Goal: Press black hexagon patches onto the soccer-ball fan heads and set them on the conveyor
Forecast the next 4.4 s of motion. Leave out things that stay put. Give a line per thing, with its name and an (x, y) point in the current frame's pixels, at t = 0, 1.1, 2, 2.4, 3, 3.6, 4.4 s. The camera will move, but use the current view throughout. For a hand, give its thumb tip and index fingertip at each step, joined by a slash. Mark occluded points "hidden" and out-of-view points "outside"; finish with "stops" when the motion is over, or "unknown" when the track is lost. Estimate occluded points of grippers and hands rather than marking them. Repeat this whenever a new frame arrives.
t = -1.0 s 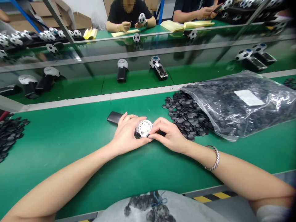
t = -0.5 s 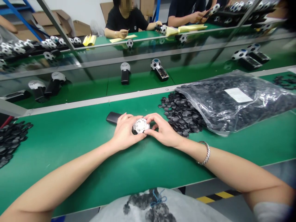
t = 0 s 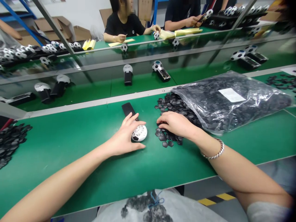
soccer-ball fan with black handle: (136, 126) (130, 125) (133, 118) (131, 123) (121, 128) (109, 133) (138, 74)
soccer-ball fan with black handle: (61, 84) (61, 84) (61, 84) (61, 84) (61, 84) (61, 84) (102, 74)
soccer-ball fan with black handle: (43, 91) (43, 91) (43, 91) (43, 91) (43, 91) (43, 91) (88, 81)
left hand: (141, 143)/(145, 124) (142, 139)/(144, 123) (134, 135)/(137, 118) (132, 138)/(138, 121) (135, 139)/(140, 125) (138, 137)/(140, 126) (114, 86)/(105, 82)
right hand: (160, 125)/(159, 126) (144, 134)/(145, 135) (157, 128)/(155, 130) (150, 128)/(146, 126) (145, 133)/(140, 137) (137, 132)/(139, 127) (143, 73)/(144, 80)

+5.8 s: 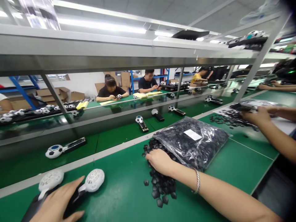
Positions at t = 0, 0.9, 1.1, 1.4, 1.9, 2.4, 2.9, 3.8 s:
soccer-ball fan with black handle: (87, 187) (117, 180) (117, 180) (118, 179) (115, 178) (114, 182) (113, 183) (117, 181)
soccer-ball fan with black handle: (44, 194) (43, 202) stops
left hand: (78, 203)/(81, 178) (129, 191)/(126, 165) (131, 190)/(126, 166) (131, 188)/(128, 169) (113, 182)/(127, 166) (124, 196)/(130, 170) (134, 194)/(131, 170) (130, 202)/(131, 175)
right hand: (151, 159)/(149, 161) (133, 186)/(133, 185) (133, 187)/(135, 184) (131, 185)/(134, 175) (147, 184)/(146, 189) (136, 189)/(133, 193) (132, 189)/(133, 182) (147, 159)/(147, 159)

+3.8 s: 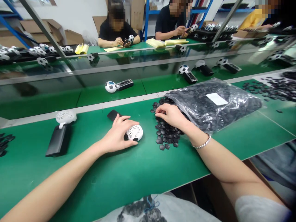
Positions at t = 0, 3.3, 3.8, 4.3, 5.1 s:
soccer-ball fan with black handle: (129, 128) hidden hidden hidden (135, 130)
right hand: (156, 115)/(155, 115) (151, 120)/(151, 118) unknown

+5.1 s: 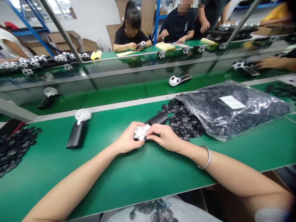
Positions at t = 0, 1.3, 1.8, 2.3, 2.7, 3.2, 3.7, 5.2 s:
soccer-ball fan with black handle: (146, 128) (134, 97) (143, 109) (120, 89) (122, 84) (148, 81) stops
soccer-ball fan with black handle: (79, 128) (79, 128) (79, 128) (79, 128) (79, 128) (79, 128) (77, 125) (107, 127)
left hand: (142, 142)/(145, 127) (127, 97)/(131, 98) (146, 106)/(148, 108) (125, 84)/(126, 86) (122, 86)/(119, 87) (135, 110)/(128, 100) (87, 132)/(73, 125) (109, 139)/(104, 124)
right hand: (148, 137)/(147, 137) (166, 120)/(166, 103) unknown

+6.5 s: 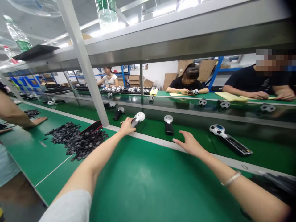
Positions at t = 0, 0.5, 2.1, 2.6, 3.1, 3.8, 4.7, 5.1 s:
soccer-ball fan with black handle: (136, 121) (142, 122) hidden hidden hidden hidden hidden hidden
soccer-ball fan with black handle: (169, 124) (172, 123) (126, 141) stops
clear plastic bag of black patches: (280, 185) (280, 185) (280, 185) outside outside outside outside outside
right hand: (174, 138)/(178, 132) (170, 130)/(171, 123) outside/(294, 221) outside outside outside outside outside

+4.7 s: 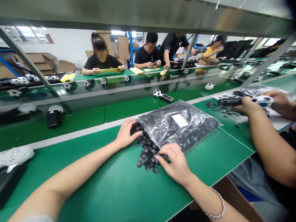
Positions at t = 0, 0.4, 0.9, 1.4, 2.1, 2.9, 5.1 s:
clear plastic bag of black patches: (179, 126) (178, 127) (180, 126) (180, 121) (176, 126) (171, 130) (171, 130)
pile of black hexagon patches: (146, 148) (140, 141) (151, 143) (156, 146) (150, 142) (140, 137) (136, 135)
left hand: (142, 134)/(139, 124) (140, 123)/(141, 120) (154, 160)/(148, 130) (150, 133)/(152, 121) (148, 137)/(147, 125) (133, 153)/(132, 140) (65, 205)/(68, 192)
right hand: (157, 158)/(158, 155) (143, 154)/(139, 147) (148, 134)/(148, 131) (146, 136)/(147, 130) (148, 138)/(147, 136) (138, 141)/(143, 133) (127, 157)/(124, 152)

